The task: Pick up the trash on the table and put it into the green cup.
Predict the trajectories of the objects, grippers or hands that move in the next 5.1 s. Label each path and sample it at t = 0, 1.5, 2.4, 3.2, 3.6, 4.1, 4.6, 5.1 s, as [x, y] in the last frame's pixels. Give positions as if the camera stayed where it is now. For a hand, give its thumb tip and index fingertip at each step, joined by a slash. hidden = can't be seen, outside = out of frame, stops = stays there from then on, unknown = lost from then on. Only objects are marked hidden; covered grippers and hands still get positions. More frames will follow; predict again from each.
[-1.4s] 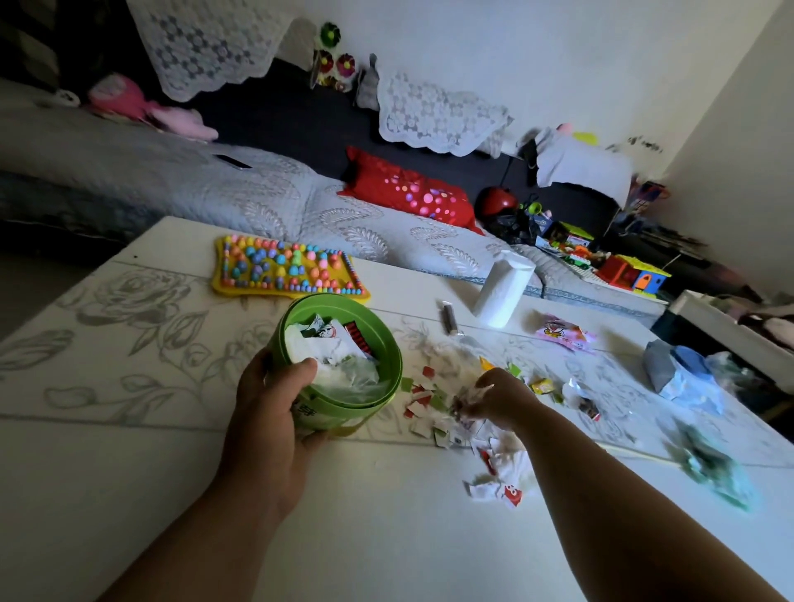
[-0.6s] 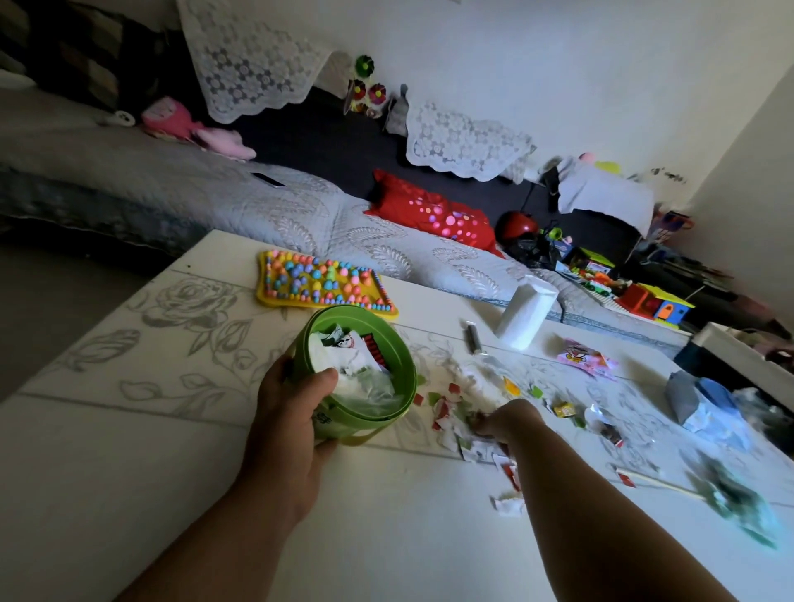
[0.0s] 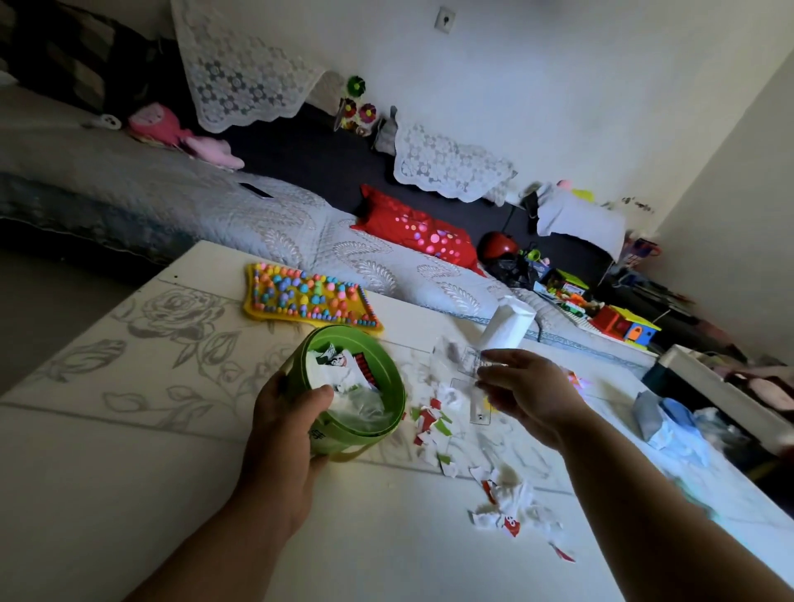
green plastic cup: [347, 391] [336, 387] [381, 398] [367, 395] [371, 398] [378, 398] stops
clear plastic wrapper: [462, 370] [340, 377] [389, 382] hidden hidden hidden hidden hidden
bunch of white and red torn paper: [509, 501] [509, 501] [514, 500] [378, 385] [380, 405] [393, 402] stops
left hand: [328, 387]/[303, 353] [324, 386]/[297, 354] [361, 392]/[354, 370] [358, 388]/[336, 360] [365, 393]/[345, 366] stops
right hand: [476, 372]/[474, 355] [358, 361]/[364, 364] [510, 495]/[517, 510] [377, 386]/[378, 345] [381, 392]/[365, 387] [535, 520]/[561, 546] [535, 523]/[541, 539] [499, 527]/[514, 527]

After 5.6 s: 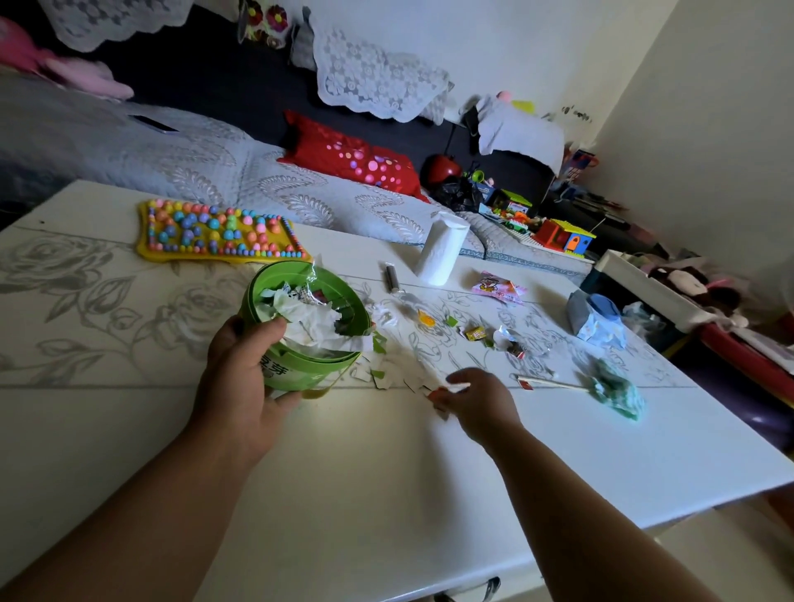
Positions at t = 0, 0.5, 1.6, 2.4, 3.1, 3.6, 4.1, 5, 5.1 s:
green plastic cup: [305, 325] [296, 319] [271, 314] [258, 310] [245, 313] [235, 304] [231, 304] [234, 305] [240, 306]
small red and white paper scraps: [437, 396] [422, 390] [249, 295] [232, 290] hidden hidden hidden hidden hidden
bunch of green, red and white paper scraps: [377, 343] [377, 343] [377, 343] [377, 343] [377, 343] [377, 343] [358, 344] [362, 268] [326, 265]
small green and white paper scraps: [378, 377] [378, 377] [378, 377] [368, 382] [242, 293] hidden hidden hidden hidden
left hand: [283, 318]/[271, 295] [272, 314]/[268, 292] [254, 308]/[235, 288] [232, 304]/[215, 284] [229, 302]/[209, 285] [215, 298]/[197, 281] [203, 295]/[186, 276] [212, 295]/[188, 276] [218, 297]/[191, 278]
right hand: [433, 394]/[444, 383] [416, 393]/[426, 390] [400, 386]/[414, 378] [359, 386]/[375, 381] [239, 287]/[246, 271] [357, 352]/[369, 355] [339, 363]/[350, 345] [342, 256]/[341, 266] [303, 250]/[306, 262]

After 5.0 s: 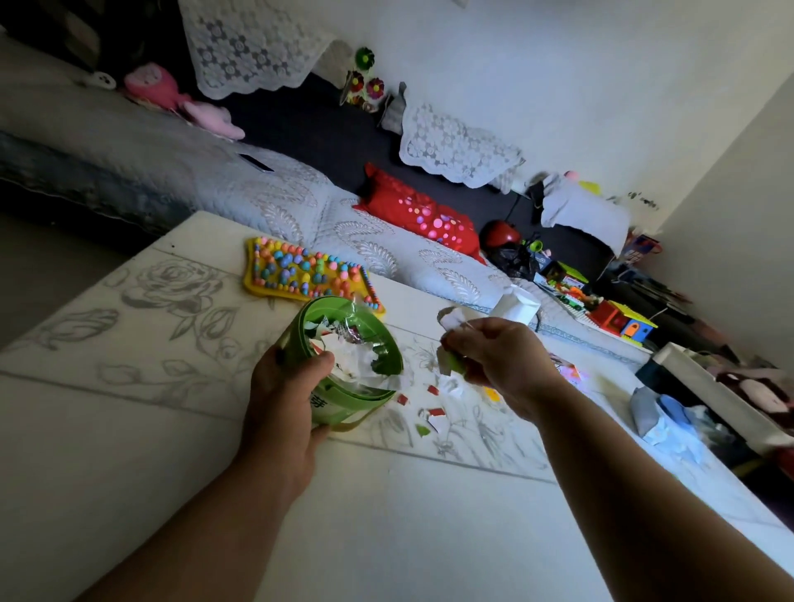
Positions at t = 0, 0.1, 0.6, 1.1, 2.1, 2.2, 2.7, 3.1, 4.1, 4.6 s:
green plastic cup: [341, 361] [347, 363] [343, 361] [329, 352] [330, 354] [333, 355] [333, 357] [330, 351] [326, 350] [323, 349]
bunch of green, red and white paper scraps: [453, 340] [421, 333] [353, 355] [339, 348] hidden hidden hidden hidden hidden hidden
small white, red and green paper bits: [432, 421] [432, 421] [432, 421] [426, 425] [433, 362] [425, 323] [340, 341] hidden hidden hidden
small red paper scrap: [433, 390] [433, 390] [433, 390] [433, 390] [433, 390] [433, 390] [433, 390] [425, 393] [401, 391] [389, 389]
left hand: [328, 350]/[306, 326] [332, 353]/[309, 329] [330, 350]/[299, 326] [318, 344]/[298, 321] [319, 346]/[302, 324] [324, 346]/[303, 325] [321, 345]/[298, 324] [313, 344]/[293, 321] stops
right hand: [447, 332]/[445, 341] [416, 322]/[416, 333] [395, 314]/[397, 311] [411, 439]/[429, 395] [427, 359]/[437, 371] [422, 329]/[435, 341] [422, 322]/[423, 327] [425, 391]/[432, 400] [406, 386]/[413, 385] [389, 392]/[399, 389]

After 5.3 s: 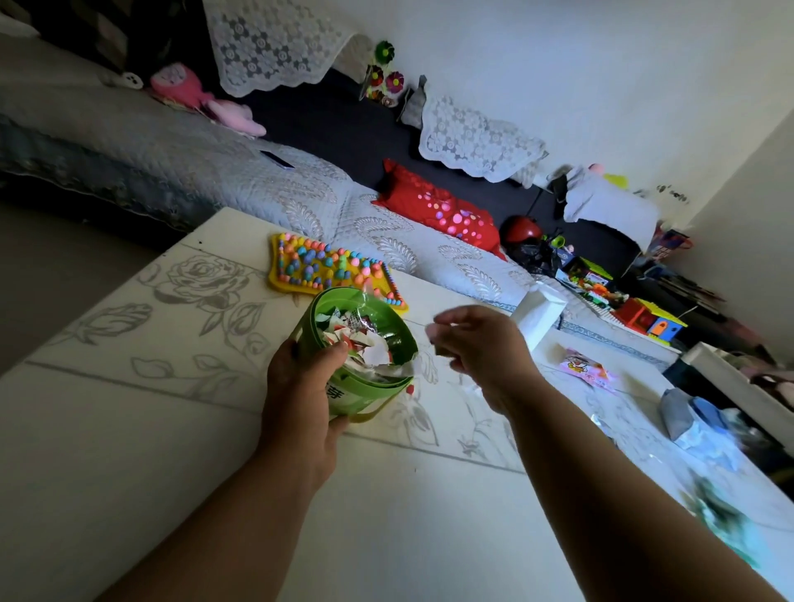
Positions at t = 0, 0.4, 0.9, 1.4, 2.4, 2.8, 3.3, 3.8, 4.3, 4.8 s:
green plastic cup: [355, 353] [349, 349] [345, 344] [348, 346] [361, 355] [410, 373] [423, 372] [431, 380] [492, 406] [504, 369]
small red paper scrap: [432, 331] [363, 354] [358, 348] [360, 350] hidden hidden hidden hidden hidden hidden
tiny red paper scrap: [409, 390] [409, 390] [406, 392] [415, 402] [454, 343] hidden hidden hidden hidden hidden
crumpled white paper piece: [476, 379] [476, 379] [476, 379] [476, 379] [476, 379] [476, 379] [482, 374] [476, 397] [491, 406] [494, 365]
left hand: [343, 342]/[321, 323] [336, 340]/[316, 320] [328, 336]/[310, 313] [329, 337]/[314, 316] [346, 340]/[327, 321] [398, 359]/[369, 336] [409, 363]/[384, 336] [417, 372]/[395, 341] [487, 392]/[464, 369] [497, 355]/[482, 343]
right hand: [424, 329]/[434, 325] [428, 312]/[423, 319] [402, 387]/[409, 387] [411, 398]/[418, 389] [453, 339]/[452, 353] [460, 340]/[465, 331] [486, 377]/[481, 374] [476, 391]/[475, 394] [542, 373]/[536, 368] [524, 394]/[523, 372]

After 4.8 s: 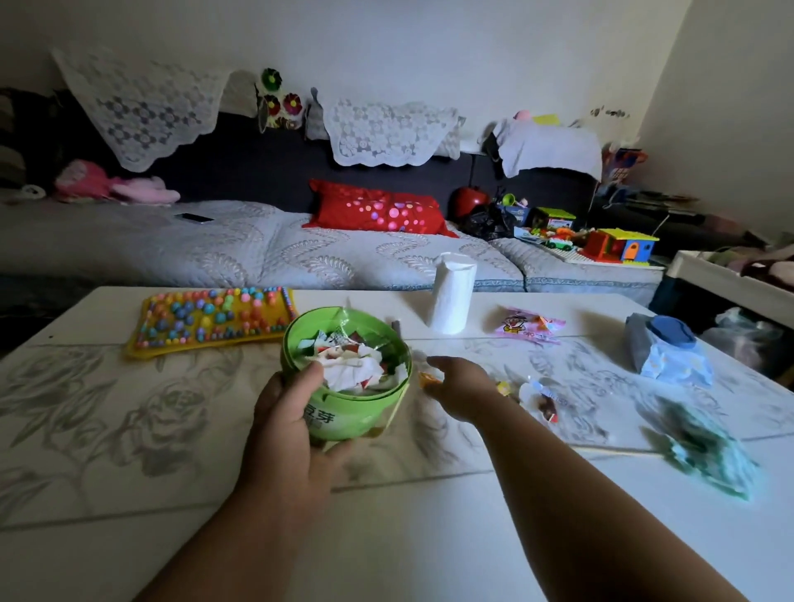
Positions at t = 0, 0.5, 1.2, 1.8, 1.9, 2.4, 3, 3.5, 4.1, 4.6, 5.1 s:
green plastic cup: [346, 374] [357, 375] [380, 381] [367, 367] [368, 367] [336, 368] [305, 380] [376, 371] [392, 374] [410, 378] [397, 374]
crumpled white paper piece: [347, 370] [365, 375] hidden hidden hidden hidden hidden hidden hidden hidden hidden
orange candy wrapper: [429, 376] [450, 348] [370, 358] [357, 347] [358, 347] [326, 345] [295, 354] [368, 349] [383, 353] [398, 354] [386, 350]
gold candy wrapper: [495, 391] [495, 391] [495, 391] [461, 414] [460, 420] [336, 563] outside stops
dark red wrapper with white paper: [540, 401] hidden hidden [486, 388] [482, 393] [370, 495] [300, 553] stops
wooden stick: [617, 451] [617, 451] [609, 437] [602, 425] [595, 426] [513, 509] [443, 550] stops
clear printed wrapper: hidden hidden hidden [472, 378] [465, 384] [349, 467] [338, 487] stops
left hand: [322, 362]/[319, 351] [344, 364]/[329, 349] [364, 367]/[349, 352] [350, 359]/[349, 348] [348, 361]/[348, 351] [314, 354]/[302, 341] [282, 359]/[269, 341] [357, 360]/[350, 347] [372, 367]/[370, 347] [385, 368]/[378, 350] [375, 366]/[364, 345]
right hand: [425, 384]/[427, 357] [451, 346]/[451, 364] [493, 336]/[504, 316] [472, 398]/[490, 370] [465, 406]/[482, 377] [347, 532]/[374, 450] [545, 467]/[576, 462] [555, 441]/[565, 429] [555, 409]/[560, 413] [575, 418]/[576, 423] [587, 420]/[583, 421]

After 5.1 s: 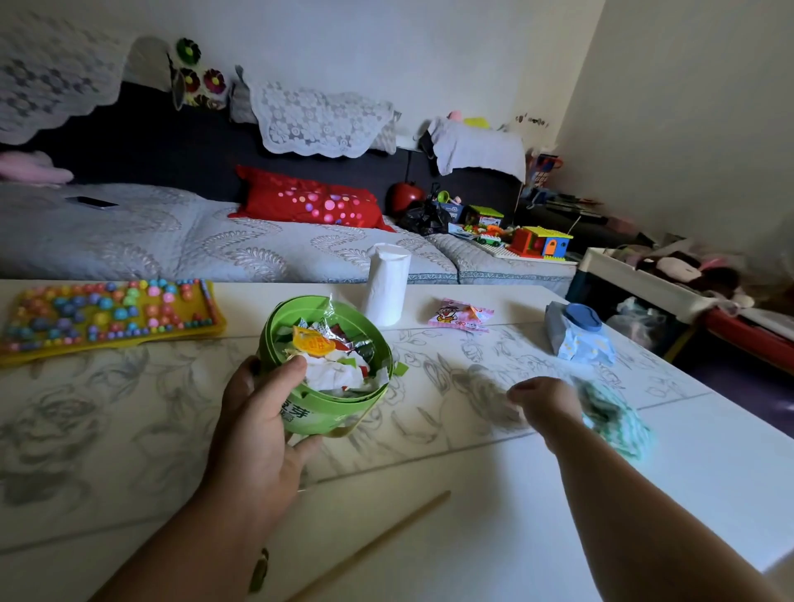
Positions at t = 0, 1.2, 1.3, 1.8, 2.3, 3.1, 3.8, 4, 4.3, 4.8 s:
green plastic cup: [325, 365] [296, 366] [288, 362] [263, 362] [269, 415] outside outside outside [3, 511] outside
orange candy wrapper: [313, 340] [280, 340] [272, 337] [247, 338] [251, 380] outside outside outside hidden hidden
dark red wrapper with white paper: [213, 570] [213, 570] [213, 570] [213, 570] [206, 560] [195, 544] [209, 494] [176, 414] outside outside
small green paper scrap: [399, 369] [399, 369] [399, 369] [392, 378] [297, 330] [12, 480] [21, 488] [29, 497] stops
left hand: [300, 357]/[289, 336] [272, 351]/[259, 337] [265, 349]/[254, 335] [240, 351]/[236, 340] [242, 387]/[235, 385] outside outside outside outside outside
right hand: [513, 401]/[510, 402] [412, 311]/[413, 322] [419, 346]/[424, 341] [389, 373]/[393, 372] [304, 324]/[308, 325] outside/[195, 543] [230, 510]/[222, 501] [192, 444]/[188, 428] outside [111, 464]/[123, 445]

